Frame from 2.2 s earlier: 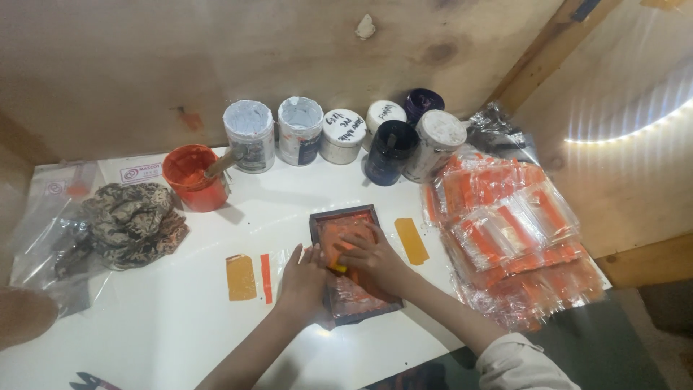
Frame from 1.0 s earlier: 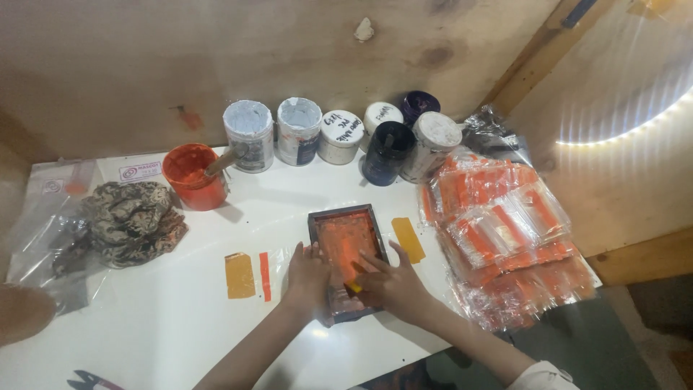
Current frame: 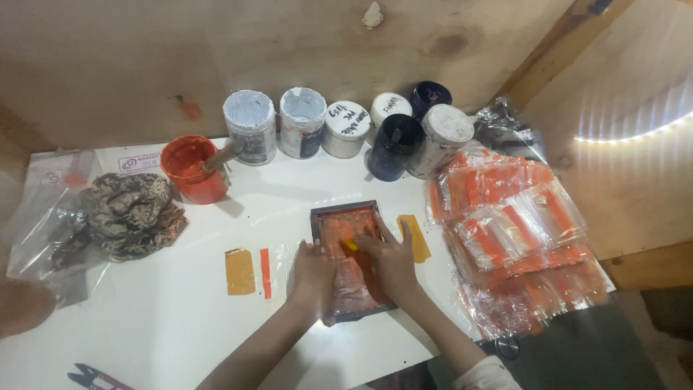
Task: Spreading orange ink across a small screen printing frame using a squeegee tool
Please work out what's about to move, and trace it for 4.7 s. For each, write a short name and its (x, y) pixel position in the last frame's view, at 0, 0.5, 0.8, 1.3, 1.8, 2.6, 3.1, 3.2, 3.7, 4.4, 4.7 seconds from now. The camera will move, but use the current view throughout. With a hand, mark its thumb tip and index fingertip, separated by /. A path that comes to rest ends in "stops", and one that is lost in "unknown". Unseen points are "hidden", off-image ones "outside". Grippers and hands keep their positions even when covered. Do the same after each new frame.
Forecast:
small yellow squeegee: (352, 246) (355, 252) (349, 234) (358, 281) (345, 235) (341, 242) (360, 294) (360, 272) (358, 280) (354, 268) (361, 298)
left hand: (322, 304)/(330, 267) (318, 307)/(329, 267) (321, 306)/(329, 264) (332, 328)/(329, 265) (317, 313)/(330, 266) (320, 312)/(331, 267) (336, 329)/(335, 271) (323, 314)/(326, 272) (317, 312)/(328, 274) (314, 306)/(328, 271) (333, 331)/(327, 277)
right hand: (355, 248)/(352, 239) (362, 254)/(357, 246) (354, 238)/(349, 231) (363, 295)/(357, 277) (354, 238)/(348, 230) (347, 244)/(346, 239) (359, 303)/(357, 297) (359, 274)/(355, 267) (361, 289)/(359, 280) (352, 271)/(352, 263) (384, 300)/(363, 295)

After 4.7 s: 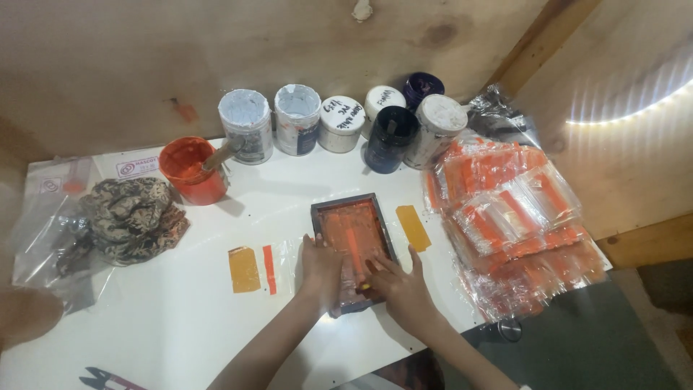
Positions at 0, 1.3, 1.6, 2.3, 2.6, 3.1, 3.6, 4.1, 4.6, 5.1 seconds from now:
small yellow squeegee: (365, 286) (352, 265) (361, 240) (368, 252) (362, 279) (355, 259) (345, 222) (363, 288) (351, 250) (340, 215)
left hand: (340, 319)/(330, 267) (338, 313)/(334, 268) (325, 295)/(328, 268) (322, 290)/(327, 260) (336, 311)/(324, 271) (324, 293)/(328, 257) (334, 299)/(329, 260) (340, 320)/(336, 259) (325, 290)/(330, 254) (326, 296)/(330, 259)
right hand: (388, 287)/(367, 282) (348, 276)/(349, 261) (369, 240)/(361, 235) (371, 260)/(369, 248) (381, 292)/(364, 268) (355, 269)/(353, 262) (347, 223)/(343, 221) (391, 290)/(363, 286) (355, 253)/(347, 247) (348, 218)/(337, 213)

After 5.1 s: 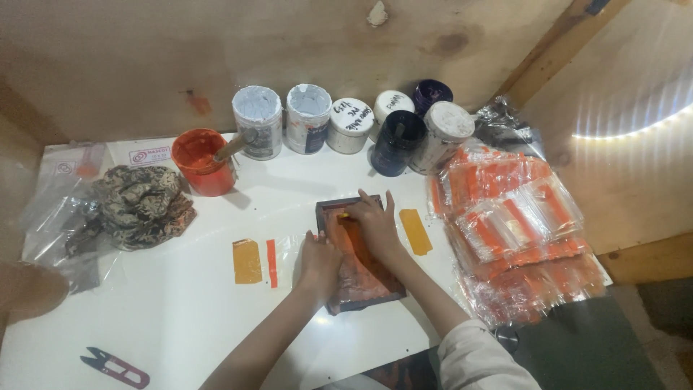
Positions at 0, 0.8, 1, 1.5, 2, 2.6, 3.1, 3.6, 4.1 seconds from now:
small yellow squeegee: (344, 216) (363, 285) (352, 241) (353, 226) (360, 265) (354, 255) (353, 224) (362, 279) (356, 232)
left hand: (326, 292)/(332, 256) (338, 317)/(335, 260) (323, 289)/(332, 254) (326, 285)/(334, 262) (317, 286)/(333, 257) (325, 291)/(334, 257) (333, 289)/(333, 258) (336, 317)/(329, 268) (340, 314)/(332, 267)
right hand: (352, 219)/(342, 213) (376, 289)/(363, 287) (360, 241)/(357, 235) (356, 225)/(353, 220) (361, 269)/(356, 258) (356, 262)/(352, 257) (353, 232)/(349, 227) (387, 292)/(364, 281) (364, 238)/(353, 232)

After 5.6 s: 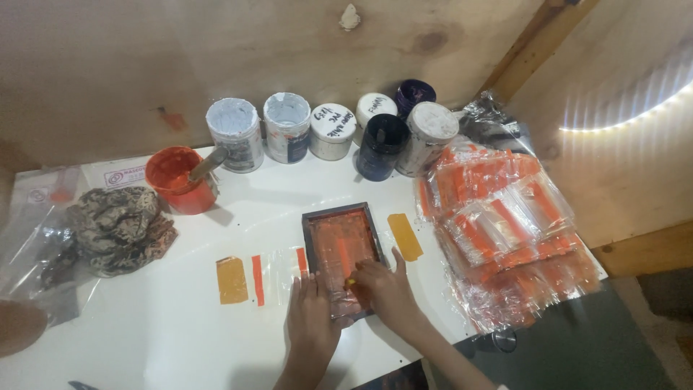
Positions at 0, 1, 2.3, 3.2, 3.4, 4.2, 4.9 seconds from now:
small yellow squeegee: (351, 282) (345, 228) (343, 243) (351, 280) (345, 274) (355, 286) (343, 268)
right hand: (359, 291)/(351, 285) (357, 232)/(345, 227) (355, 239)/(343, 238) (354, 290)/(350, 276) (349, 285)/(346, 276) (360, 295)/(354, 280) (348, 275)/(345, 270)

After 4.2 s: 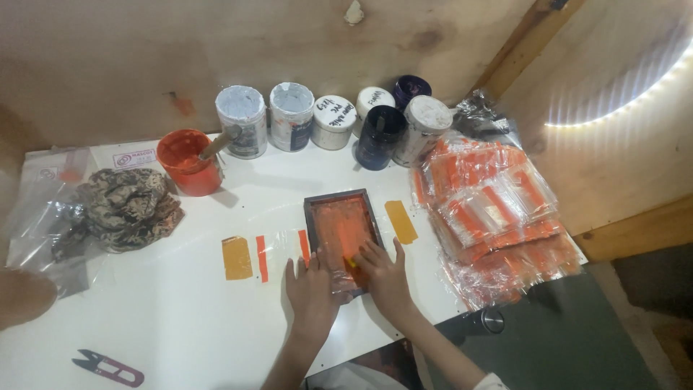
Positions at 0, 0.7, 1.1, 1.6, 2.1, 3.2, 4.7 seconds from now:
small yellow squeegee: (353, 263) (342, 246) (348, 282) (352, 283) (353, 280) (361, 277) (394, 275)
dark screen printing frame with orange mesh: (344, 243) (345, 243) (346, 243) (346, 243) (348, 243) (351, 238) (388, 236)
left hand: (350, 296)/(320, 248) (351, 296)/(319, 249) (350, 294)/(320, 249) (317, 317)/(286, 260) (317, 317)/(293, 268) stops
right hand: (358, 272)/(352, 257) (346, 253)/(344, 247) (369, 288)/(351, 280) (334, 305)/(332, 279) (338, 296)/(336, 284) (345, 291)/(348, 283) (376, 287)/(381, 278)

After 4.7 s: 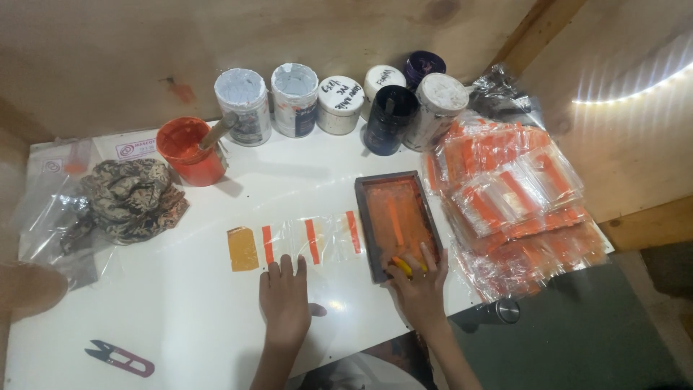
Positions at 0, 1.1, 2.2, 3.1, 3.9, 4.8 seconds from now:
small yellow squeegee: (404, 265) (403, 267) (403, 267) (400, 207) (399, 211) (405, 208)
left hand: (324, 309)/(298, 259) (323, 308)/(297, 258) (377, 278)/(351, 225) (390, 293)/(357, 233) (364, 294)/(336, 237) (379, 312)/(355, 249)
right hand: (385, 278)/(390, 268) (379, 277)/(384, 267) (405, 277)/(406, 259) (409, 209)/(404, 205) (411, 215)/(408, 207) (413, 209)/(412, 202)

